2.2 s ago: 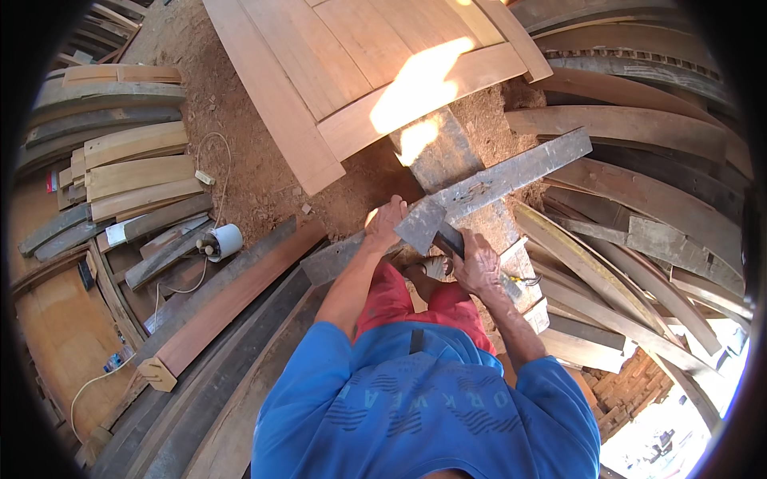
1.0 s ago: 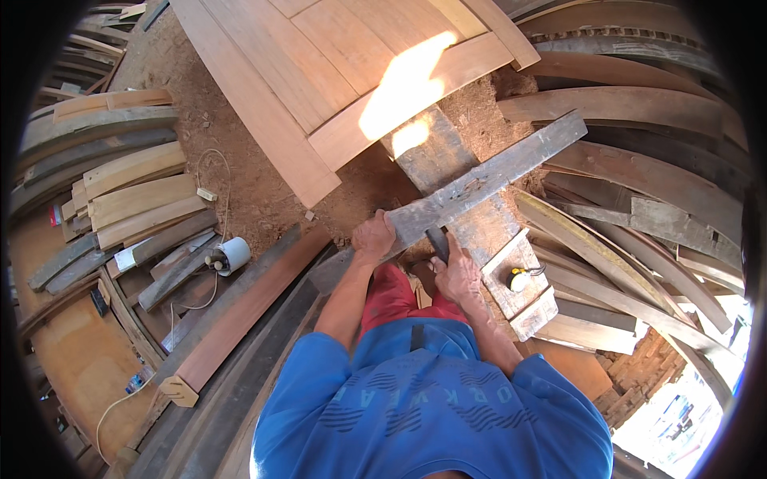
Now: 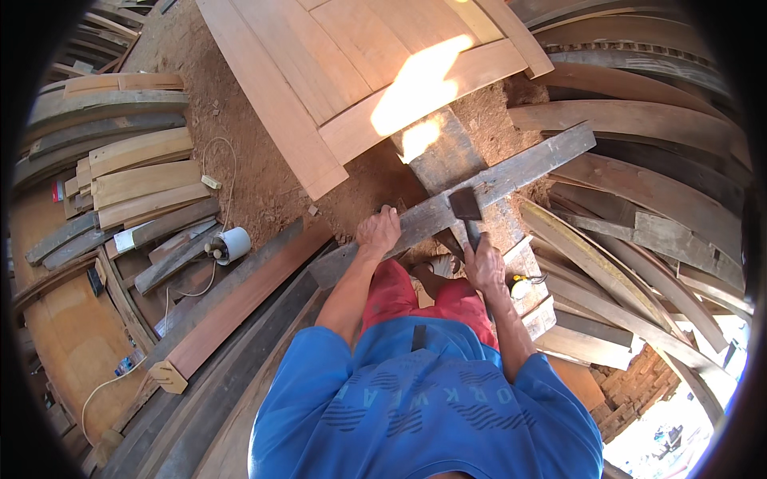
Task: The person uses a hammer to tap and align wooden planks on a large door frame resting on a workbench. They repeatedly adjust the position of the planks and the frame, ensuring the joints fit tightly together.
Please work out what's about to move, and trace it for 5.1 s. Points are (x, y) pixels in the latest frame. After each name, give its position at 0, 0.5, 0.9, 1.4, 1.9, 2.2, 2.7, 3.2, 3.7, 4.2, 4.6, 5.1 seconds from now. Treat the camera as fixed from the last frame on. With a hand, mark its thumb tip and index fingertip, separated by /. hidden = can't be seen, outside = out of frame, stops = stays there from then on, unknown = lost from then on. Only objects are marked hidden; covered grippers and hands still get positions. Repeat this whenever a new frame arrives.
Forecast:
dark block-headed mallet: (469, 216) (479, 229) (519, 249) (525, 238) (495, 226) (471, 228) (553, 211) (509, 202) (519, 210) (500, 198) (511, 203) (492, 190)
left hand: (394, 211)/(387, 217) (395, 215)/(388, 219) (397, 214)/(390, 218) (400, 213)/(391, 218) (399, 209)/(392, 214) (401, 212)/(392, 216) (402, 207)/(393, 212) (402, 201)/(393, 206) stops
right hand: (469, 242)/(484, 234) (469, 245)/(481, 241) (479, 253)/(492, 240) (491, 249)/(504, 237) (476, 244)/(489, 238) (472, 249)/(485, 247) (529, 214)/(535, 214) (498, 208)/(498, 213) (506, 203)/(503, 210) (488, 192)/(484, 198) (492, 194)/(488, 200) (487, 189)/(482, 195)

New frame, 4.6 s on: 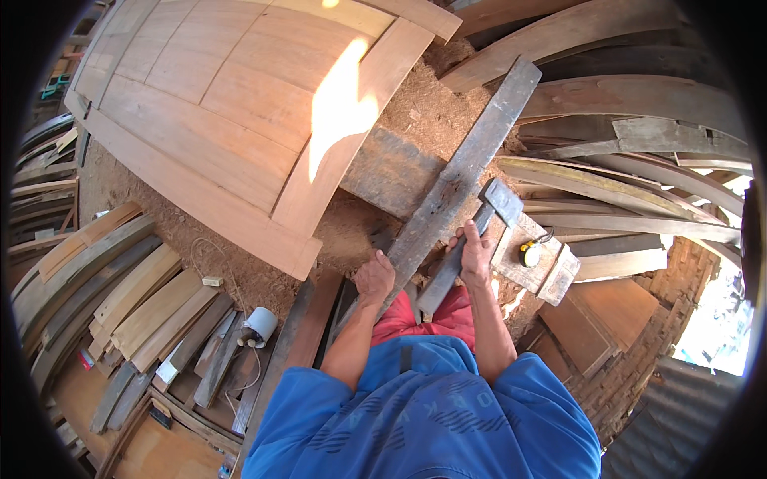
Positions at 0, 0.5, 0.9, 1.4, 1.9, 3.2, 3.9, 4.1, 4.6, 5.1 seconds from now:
dark block-headed mallet: (487, 219) (462, 214) (473, 203) (482, 224) (481, 219) (482, 228) (472, 252) (470, 255) (469, 277) (461, 298)
left hand: (381, 254)/(377, 260) (383, 252)/(379, 257) (384, 252)/(381, 257) (390, 256)/(385, 266) (394, 260)/(389, 264) (390, 274)/(385, 277) (395, 292)/(379, 284) (422, 307)/(403, 286) (410, 351)/(394, 328) (385, 375)/(378, 361)
right hand: (464, 221)/(462, 227) (456, 216)/(455, 223) (461, 218)/(462, 221) (508, 221)/(504, 213) (500, 243)/(501, 225) (512, 244)/(516, 228) (512, 264)/(510, 249) (502, 278)/(505, 260) (488, 312)/(494, 294) (491, 328)/(495, 304)

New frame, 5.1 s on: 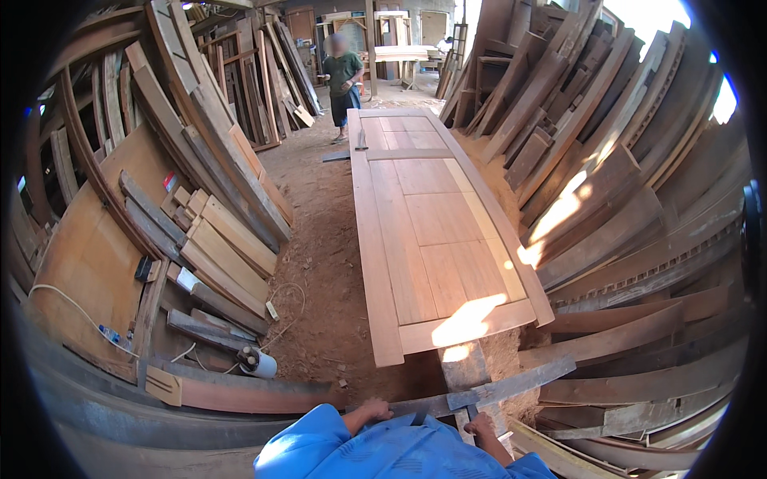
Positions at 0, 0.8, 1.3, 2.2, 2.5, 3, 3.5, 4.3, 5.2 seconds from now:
left hand: (390, 417)/(388, 413) (368, 418)/(366, 409) (353, 413)/(342, 399) (357, 404)/(343, 393) (369, 405)/(359, 391) (376, 419)/(365, 402) (398, 438)/(382, 418) (431, 404)/(441, 391) (367, 419)/(366, 405)

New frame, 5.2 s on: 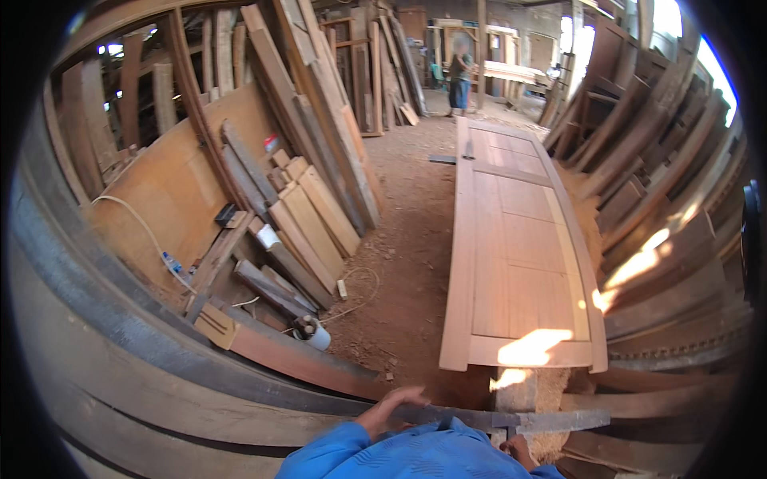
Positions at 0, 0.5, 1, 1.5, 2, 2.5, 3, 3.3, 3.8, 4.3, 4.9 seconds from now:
dark block-headed mallet: (507, 424) (509, 421) (512, 423) (512, 423) (511, 423) (514, 418) (511, 419) (517, 413) (519, 413) (535, 409) (547, 415)
left hand: (427, 405)/(427, 392) (479, 399)/(491, 395) (487, 375)/(496, 348) (532, 304)/(543, 286) (473, 370)/(484, 371) (427, 410)/(416, 395) (424, 406)/(420, 393) (450, 349)/(436, 324) (449, 375)/(446, 362) (437, 397)/(431, 391) (466, 386)/(456, 384)

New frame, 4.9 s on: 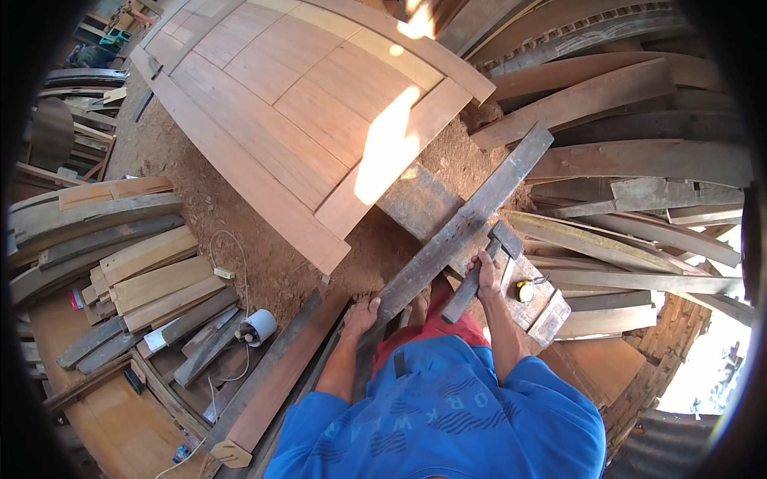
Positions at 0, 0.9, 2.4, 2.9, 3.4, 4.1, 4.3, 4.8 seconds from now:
dark block-headed mallet: (494, 251) (466, 250) (489, 223) (492, 220) (494, 211) (477, 239) (495, 243) (507, 227)
left hand: (378, 301)/(368, 299) (382, 301)/(368, 301) (393, 288)/(382, 293) (396, 290)/(385, 295) (394, 290)/(384, 294) stops
right hand: (480, 251)/(476, 258) (482, 279)/(491, 260) (495, 243)/(502, 235) (494, 242)/(502, 235) (497, 236)/(506, 228) (464, 249)/(465, 255) (472, 246)/(470, 252) (487, 243)/(495, 242)

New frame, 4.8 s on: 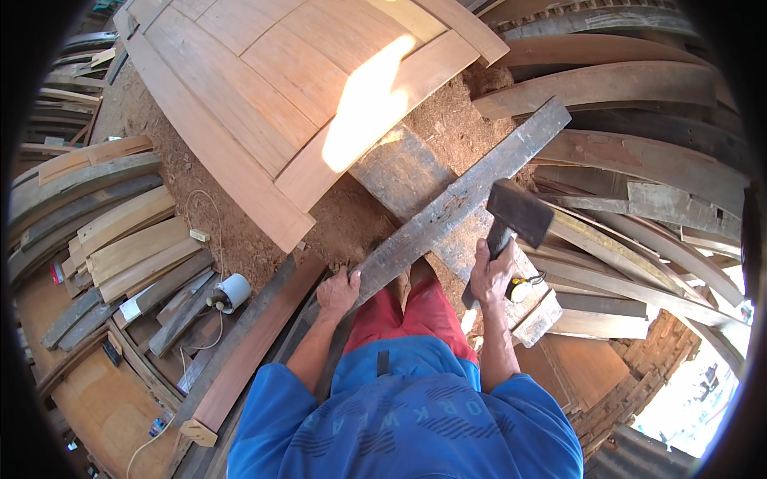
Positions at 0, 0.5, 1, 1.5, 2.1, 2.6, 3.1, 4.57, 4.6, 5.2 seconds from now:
dark block-headed mallet: (511, 223) (566, 213) (525, 210) (516, 213) (541, 231) (524, 242) (482, 278) (552, 320) (551, 322) (574, 330)
left hand: (357, 274)/(345, 275) (358, 283)/(346, 283) (358, 277)/(345, 280) (356, 278)/(343, 281) (357, 280)/(344, 283) (355, 278)/(342, 284) (356, 280)/(343, 283) (365, 296)/(345, 287) stops
right hand: (481, 241)/(491, 239) (517, 226)/(522, 228) (491, 226)/(501, 223) (491, 239)/(501, 241) (499, 239)/(512, 236) (497, 247)/(509, 249) (459, 276)/(476, 264) (528, 329)/(536, 332) (528, 329)/(535, 332) (546, 249)/(553, 246)

